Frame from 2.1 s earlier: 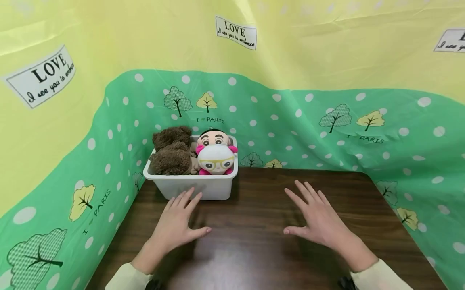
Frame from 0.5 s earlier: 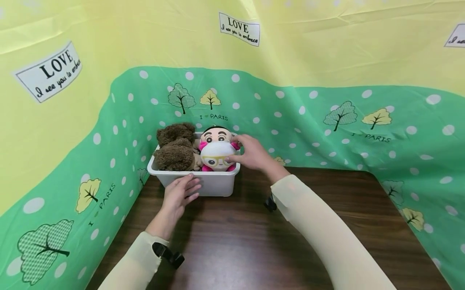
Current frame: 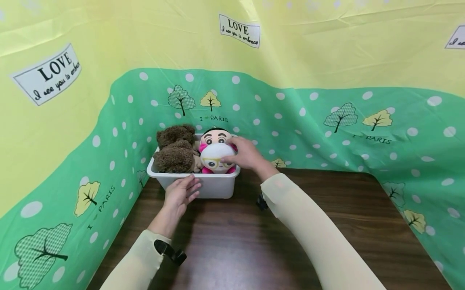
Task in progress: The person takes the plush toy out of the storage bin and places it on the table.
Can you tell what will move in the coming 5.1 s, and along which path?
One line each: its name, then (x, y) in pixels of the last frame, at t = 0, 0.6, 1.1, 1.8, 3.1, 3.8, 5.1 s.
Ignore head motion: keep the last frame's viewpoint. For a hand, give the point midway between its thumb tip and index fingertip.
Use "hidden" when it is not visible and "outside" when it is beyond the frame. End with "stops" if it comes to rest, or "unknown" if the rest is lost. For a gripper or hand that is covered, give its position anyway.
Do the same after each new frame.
pink and white panda plush with yellow glasses: (218, 160) (217, 160) (217, 155) (223, 139) (269, 157) (269, 159) (270, 163)
right hand: (230, 151) (229, 151) (230, 145) (240, 124) (284, 144) (284, 146) (275, 151)

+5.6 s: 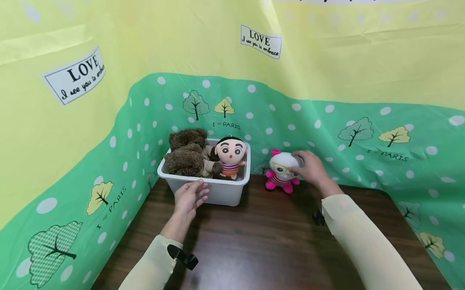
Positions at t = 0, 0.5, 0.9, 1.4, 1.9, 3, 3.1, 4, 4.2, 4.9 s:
Shin-chan boy doll in striped shirt: (231, 156) (231, 156) (231, 156) (231, 156) (231, 156) (230, 156) (230, 156) (230, 153) (231, 148) (254, 144)
right hand: (299, 162) (299, 162) (297, 158) (295, 155) (288, 150) (242, 143) (241, 143) (242, 139) (245, 135) (272, 131)

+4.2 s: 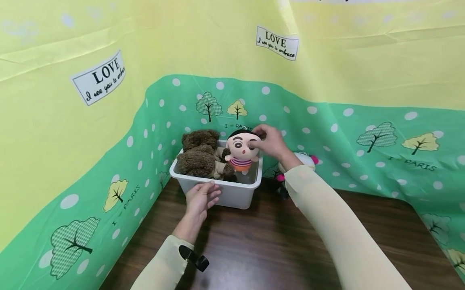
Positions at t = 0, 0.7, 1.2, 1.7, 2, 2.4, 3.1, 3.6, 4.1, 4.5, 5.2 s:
Shin-chan boy doll in striped shirt: (243, 151) (267, 148) (305, 159) (340, 169) (350, 180) stops
right hand: (257, 138) (286, 134) (327, 141) (364, 154) (372, 165) (370, 172) (371, 171) (373, 170) (375, 170) (351, 159) (269, 151)

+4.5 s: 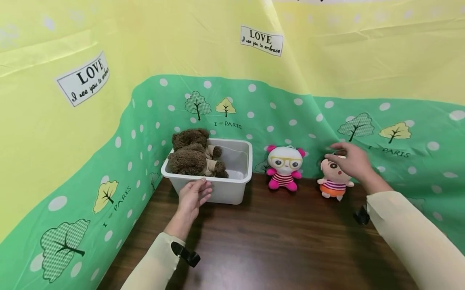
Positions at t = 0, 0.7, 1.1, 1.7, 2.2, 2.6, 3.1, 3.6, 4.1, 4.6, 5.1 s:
larger brown teddy bear in tan shirt: (194, 163) (194, 163) (194, 163) (192, 163) (190, 162) (191, 163) (191, 161) (195, 160) (199, 158) (205, 146) hidden
right hand: (336, 152) (258, 147) (223, 148) (201, 155) (199, 156) (201, 157) (203, 155) (209, 148) (216, 141) (227, 123) unknown

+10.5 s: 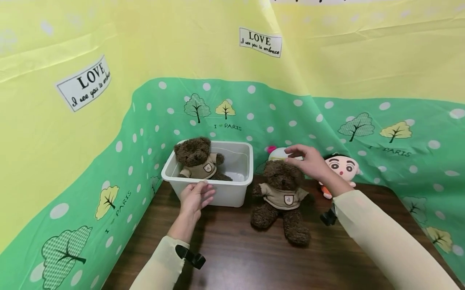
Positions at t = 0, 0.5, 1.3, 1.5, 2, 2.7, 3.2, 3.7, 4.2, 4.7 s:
smaller brown teddy bear in tan shirt: (199, 162) (199, 162) (198, 161) (197, 161) (196, 163) (196, 165) (195, 167) (200, 167) (206, 163) (210, 154)
right hand: (292, 156) (245, 145) (205, 144) (203, 143) (200, 145) (199, 153) (200, 159) (204, 157) (213, 148) (221, 135)

